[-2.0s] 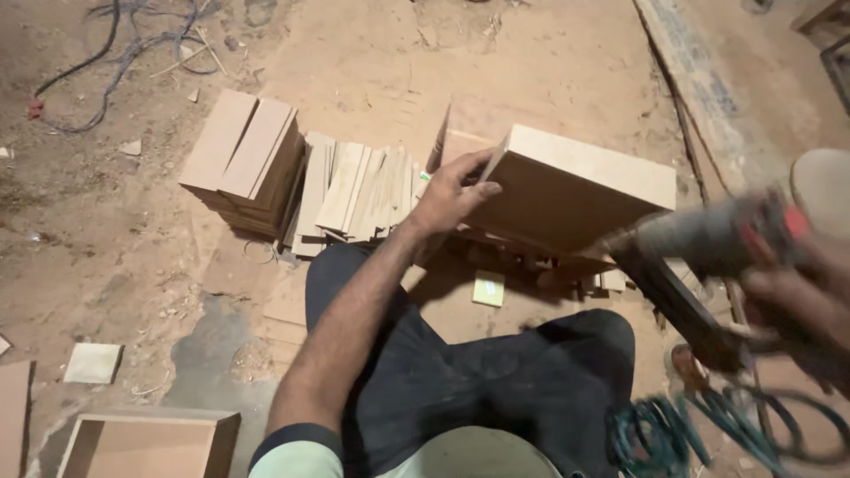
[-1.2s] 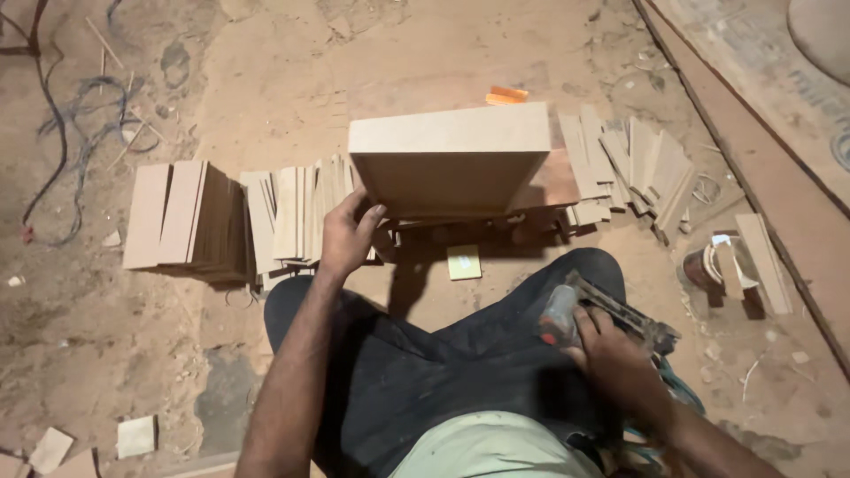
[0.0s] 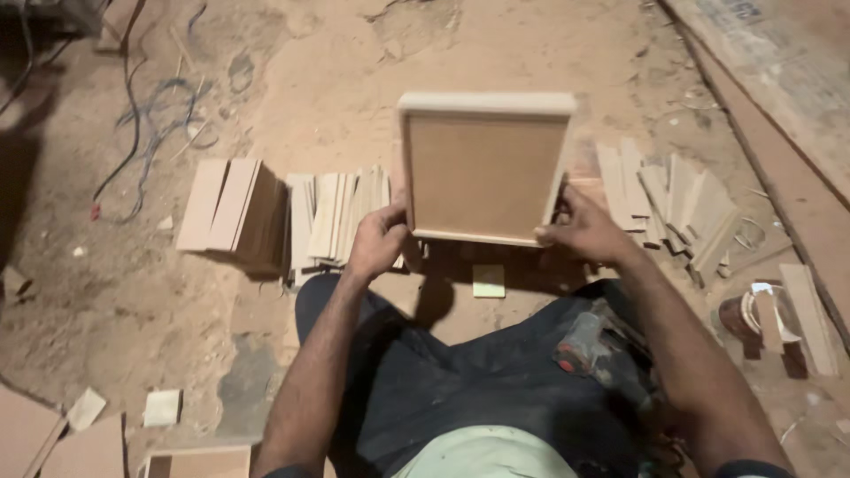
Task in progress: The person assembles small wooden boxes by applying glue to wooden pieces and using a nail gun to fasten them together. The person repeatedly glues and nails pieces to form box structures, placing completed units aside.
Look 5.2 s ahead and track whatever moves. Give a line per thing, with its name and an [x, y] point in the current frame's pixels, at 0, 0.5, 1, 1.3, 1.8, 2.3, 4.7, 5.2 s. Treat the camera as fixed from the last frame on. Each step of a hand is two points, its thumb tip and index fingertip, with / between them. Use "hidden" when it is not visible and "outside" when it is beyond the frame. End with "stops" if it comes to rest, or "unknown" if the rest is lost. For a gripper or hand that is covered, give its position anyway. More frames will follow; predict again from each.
shallow wooden box: [483, 170] [487, 188] [443, 210] [335, 317] [210, 436] [198, 438] outside hidden
pneumatic nail gun: [604, 348] [604, 348] [604, 348] [604, 348] [604, 348] [604, 348] [604, 348] [741, 450]
left hand: [399, 235]/[419, 216] [412, 224]/[410, 185] [384, 259]/[384, 242] [290, 333]/[326, 304] [287, 419]/[279, 405] outside [283, 357]/[282, 358] [569, 392]/[554, 374]
right hand: [540, 230]/[539, 186] [592, 182]/[557, 213] [543, 241]/[525, 242] [473, 322]/[466, 268] [385, 366]/[366, 363] [364, 359]/[345, 338] [556, 325]/[559, 287] [711, 463]/[748, 457]

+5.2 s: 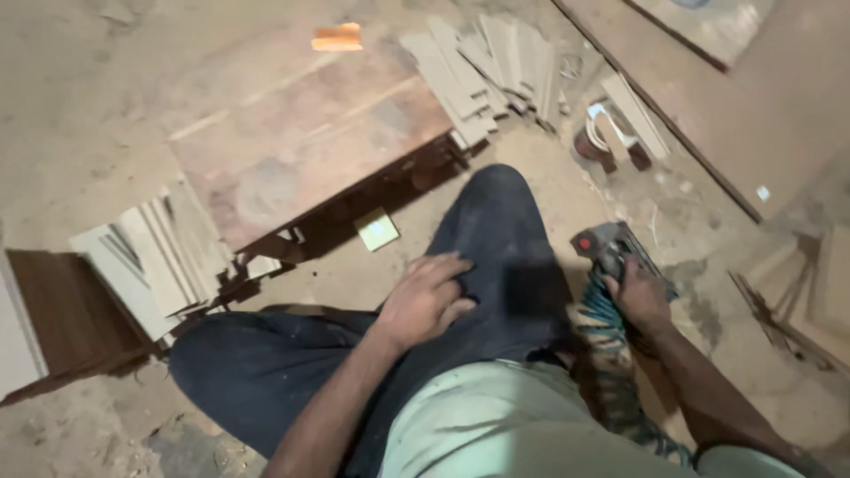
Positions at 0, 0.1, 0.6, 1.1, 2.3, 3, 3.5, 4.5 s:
pneumatic nail gun: [618, 259] [622, 262] [635, 281] stops
black smartphone: hidden hidden hidden hidden hidden [635, 419] [637, 351] [607, 385]
left hand: [469, 309]/[449, 301] [491, 306]/[480, 290] [511, 318]/[504, 291] [542, 294]/[525, 275] [525, 279]/[516, 269] [468, 278]/[451, 279] [542, 383]/[533, 363] [541, 355]/[540, 346]
right hand: [604, 277]/[626, 256] [610, 279]/[631, 258] [540, 376]/[573, 320] [539, 369]/[584, 312] [545, 383]/[578, 306] [615, 398]/[596, 377] [674, 325]/[597, 313] [624, 384]/[588, 344]

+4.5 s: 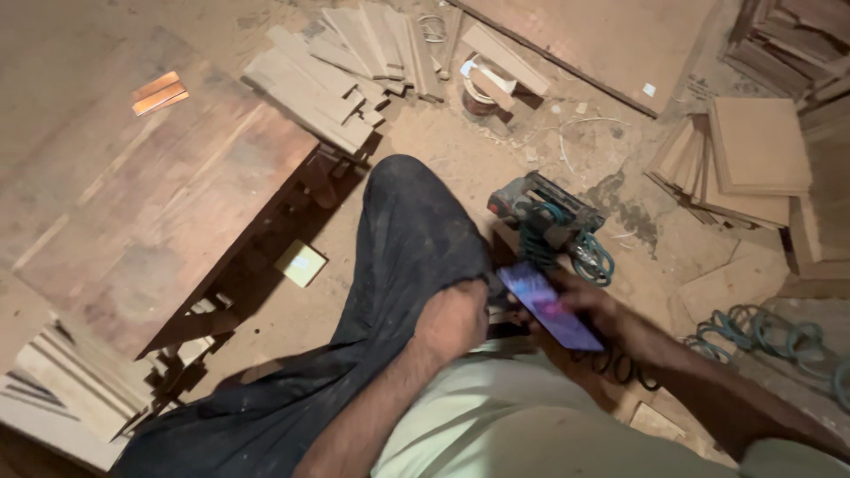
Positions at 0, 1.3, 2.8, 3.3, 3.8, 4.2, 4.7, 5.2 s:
pneumatic nail gun: [545, 210] [545, 210] [471, 178] [479, 179] stops
rectangular wooden side panel: outside outside outside outside outside outside [298, 451] [235, 362]
left hand: [479, 307]/[476, 299] [490, 314]/[485, 312] [470, 329]/[446, 284] [242, 359]/[243, 355] outside outside [247, 470]/[268, 413] [178, 383]/[190, 340]
right hand: [559, 304]/[523, 276] [485, 291]/[475, 247] [535, 230]/[525, 209] [492, 181]/[490, 159] [364, 257]/[352, 235] [281, 213]/[289, 201] [296, 229]/[297, 224] [311, 262]/[286, 235]

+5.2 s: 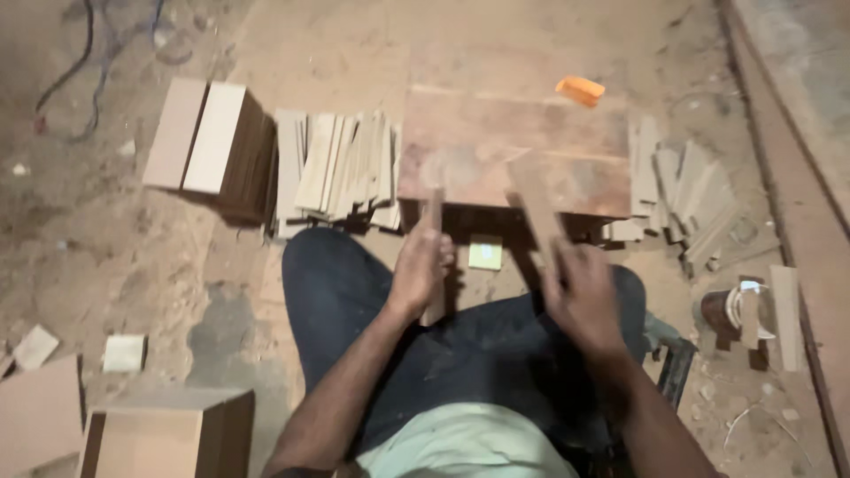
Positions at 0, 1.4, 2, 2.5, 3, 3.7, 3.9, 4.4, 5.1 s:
rectangular wooden side panel: [433, 259] [474, 304] [472, 276] [447, 285] [448, 291] [456, 296] [453, 295] [445, 298] [442, 303]
narrow wooden strips: [538, 212] [478, 297] [475, 272] [451, 280] [451, 287] [458, 292] [457, 290] [449, 296] [442, 302]
wooden glue spreader stick: [749, 315] [749, 315] [749, 315] [749, 315] [749, 315] [749, 315] [749, 315] [749, 315] [736, 301]
left hand: [413, 232]/[434, 219] [450, 271]/[493, 272] [389, 271]/[449, 221] [430, 269]/[436, 235] [409, 277]/[453, 250] [427, 281]/[468, 258] [427, 285]/[466, 261] [444, 285]/[454, 266] [435, 280]/[447, 269]
right hand: [551, 274]/[562, 244] [473, 262]/[475, 229] [515, 296]/[512, 285] [496, 329]/[488, 325] [459, 346]/[469, 314] [460, 338]/[465, 313] [458, 342]/[464, 319] [556, 304]/[570, 302] [743, 315]/[743, 315]

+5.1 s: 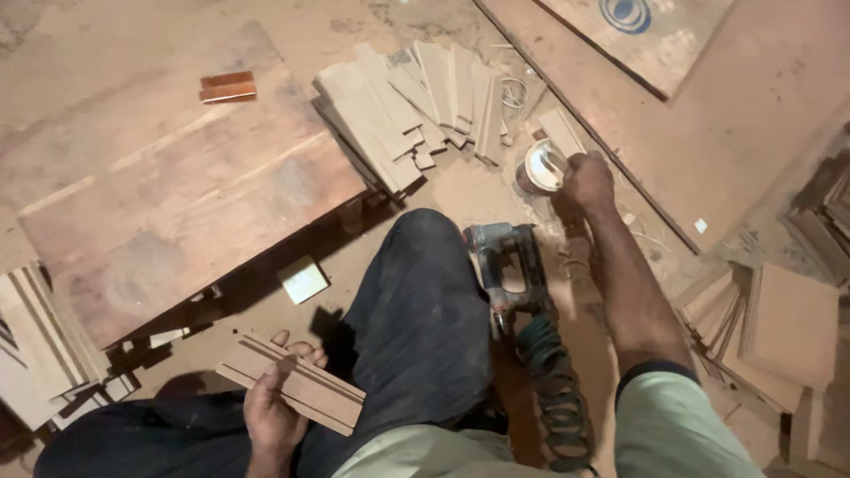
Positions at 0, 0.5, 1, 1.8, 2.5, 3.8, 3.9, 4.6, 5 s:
rectangular wooden side panel: [292, 385] [294, 388] [297, 385] [314, 347] [311, 372] [316, 375] [317, 371] [207, 400] [219, 360]
narrow wooden strips: [297, 377] [299, 380] [302, 377] [318, 342] [311, 363] [317, 366] [318, 361] [206, 390] [217, 352]
wooden glue spreader stick: [555, 161] [544, 163] [550, 173] [418, 292] [334, 332] [341, 328] [341, 358] [336, 326] [268, 352]
left hand: [271, 368]/[284, 338] [273, 366]/[286, 339] [276, 361]/[290, 333] [338, 359]/[307, 314] [331, 389]/[288, 345] [324, 398]/[293, 348] [324, 399]/[295, 348] [147, 396]/[156, 357] [150, 377]/[166, 344]
right hand: [566, 171]/[567, 170] [543, 184]/[547, 179] [566, 179]/[559, 180] [445, 302]/[428, 295] [382, 330]/[345, 338] [388, 341]/[352, 340] [380, 362]/[349, 365] [366, 333]/[340, 318] [299, 376]/[283, 353]

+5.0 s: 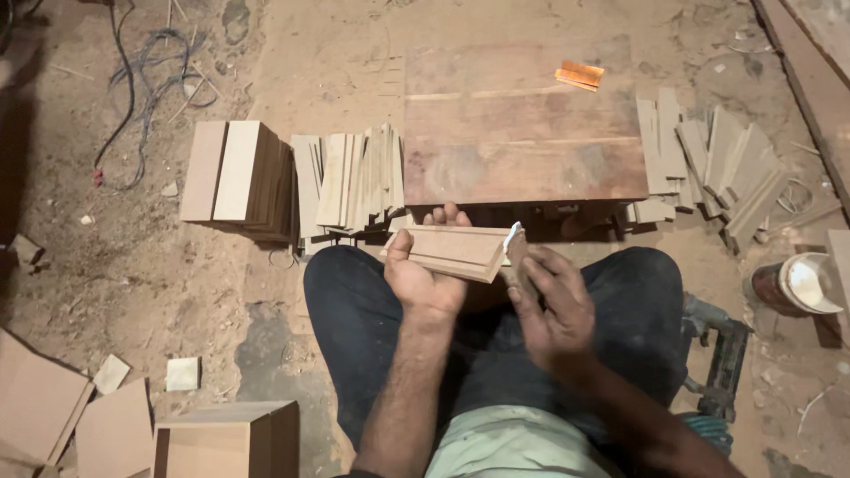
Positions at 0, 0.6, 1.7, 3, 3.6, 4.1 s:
rectangular wooden side panel: [446, 252] [455, 253] [474, 273] [488, 237] [479, 167] [487, 190]
narrow wooden strips: [449, 246] [459, 247] [480, 267] [491, 231] [477, 137] [490, 150]
wooden glue spreader stick: [519, 259] [547, 261] [568, 277] [767, 299] [767, 299] hidden
left hand: [402, 233]/[426, 218] [409, 233]/[432, 220] [430, 240]/[458, 230] [498, 242]/[492, 207] [376, 358]/[374, 330] [319, 394]/[314, 385]
right hand: [518, 294]/[526, 268] [569, 291]/[567, 269] [576, 312]/[574, 297] [515, 271]/[513, 223] [503, 152]/[510, 134] [523, 216]/[515, 185]

